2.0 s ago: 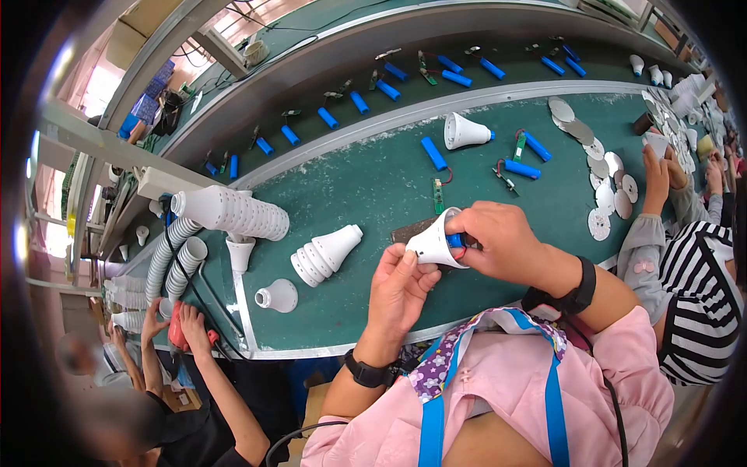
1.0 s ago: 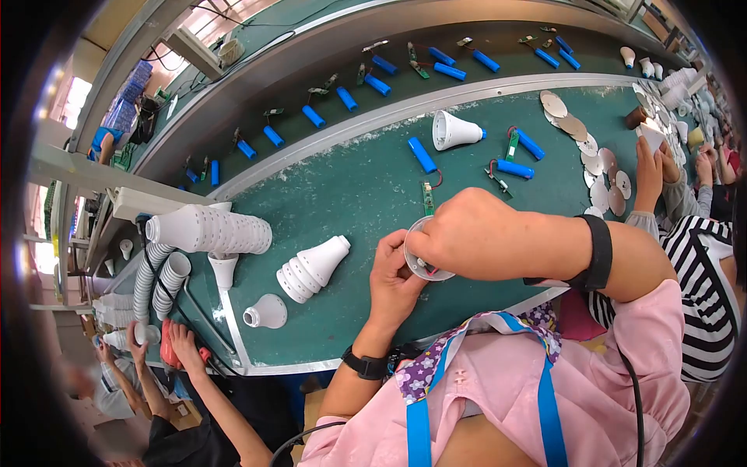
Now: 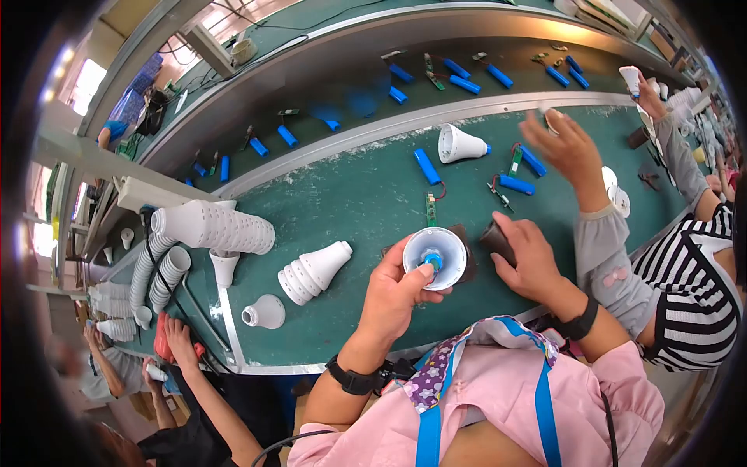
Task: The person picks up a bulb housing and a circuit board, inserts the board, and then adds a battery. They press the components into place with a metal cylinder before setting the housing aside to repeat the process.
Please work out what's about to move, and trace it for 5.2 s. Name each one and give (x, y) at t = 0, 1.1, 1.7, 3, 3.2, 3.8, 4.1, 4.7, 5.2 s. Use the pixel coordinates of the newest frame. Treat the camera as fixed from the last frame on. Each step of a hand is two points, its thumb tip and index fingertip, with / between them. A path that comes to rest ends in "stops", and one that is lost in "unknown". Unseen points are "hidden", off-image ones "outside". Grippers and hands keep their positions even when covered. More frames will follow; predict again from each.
white bulb housing: (434, 258) (438, 255) (427, 256) (573, 156) stops
dark metal cylinder: (496, 242) (453, 256) hidden (505, 251) stops
blue battery with circuit board: (530, 161) (530, 161) (530, 161) (546, 170) (558, 190) (402, 281) (409, 280) (418, 277) (449, 295)
white bulb housing: (328, 259) (328, 259) (328, 259) (328, 259) (328, 259) (328, 259) (328, 259) (324, 231) (421, 269)
left hand: (429, 267)/(428, 236) (410, 262)/(429, 237) (393, 254)/(403, 241) (394, 261)/(400, 249) (401, 251)/(406, 235) (342, 286)/(331, 265) (323, 285)/(308, 243) (327, 227)/(310, 211) (386, 275)/(385, 245)
right hand: (498, 260)/(497, 218) (468, 267)/(439, 230) (452, 282)/(458, 216) (539, 145)/(535, 140) (549, 140)/(531, 150) (428, 282)/(423, 286) (434, 279)/(429, 279) (439, 281)/(432, 279) (430, 277)/(416, 271)

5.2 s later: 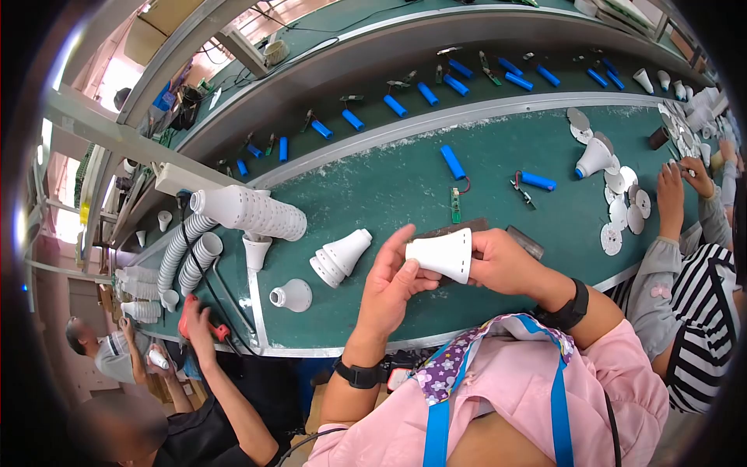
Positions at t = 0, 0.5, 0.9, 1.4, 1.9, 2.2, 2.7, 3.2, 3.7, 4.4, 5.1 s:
blue battery with circuit board: (468, 277) (496, 295) (495, 295) hidden hidden hidden (503, 224) (490, 236) (466, 245) (459, 245) (452, 246)
white bulb housing: (444, 255) (451, 264) (454, 265) (454, 263) (445, 253) (447, 245) (447, 235) (454, 236) (449, 240) (442, 246) (452, 249)
left hand: (410, 258)/(411, 231) (416, 254)/(421, 246) (421, 256)/(429, 249) (423, 258)/(426, 247) (417, 257)/(418, 254) (416, 255)/(416, 236) (416, 250)/(419, 236) (425, 255)/(431, 245) (421, 254)/(429, 239) (450, 260)/(441, 235) (447, 250)/(449, 225)
right hand: (452, 261)/(440, 256) (460, 271)/(447, 272) (467, 262)/(456, 276) (467, 258)/(452, 270) (467, 272)/(444, 251) (467, 270)/(456, 253) (498, 244)/(502, 236) (500, 255)/(491, 235) (473, 250)/(469, 235) (463, 251)/(454, 240) (478, 258)/(468, 238)

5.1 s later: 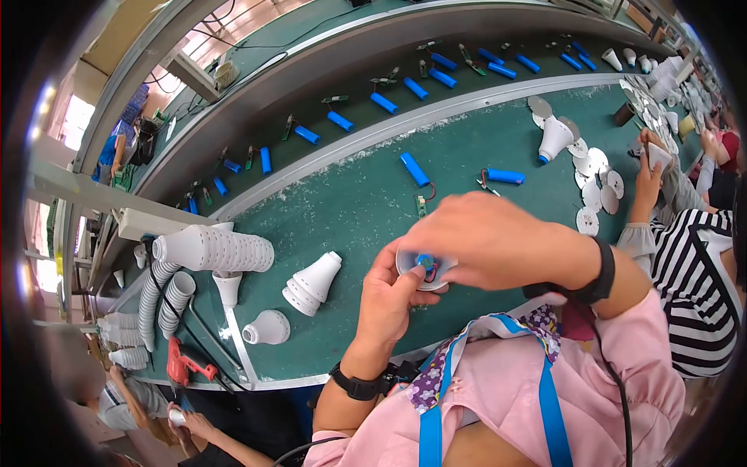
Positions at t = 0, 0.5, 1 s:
dark metal cylinder: hidden (491, 239) (434, 254)
right hand: (453, 272)/(440, 253) (485, 254)/(482, 212) (454, 270)/(420, 243)

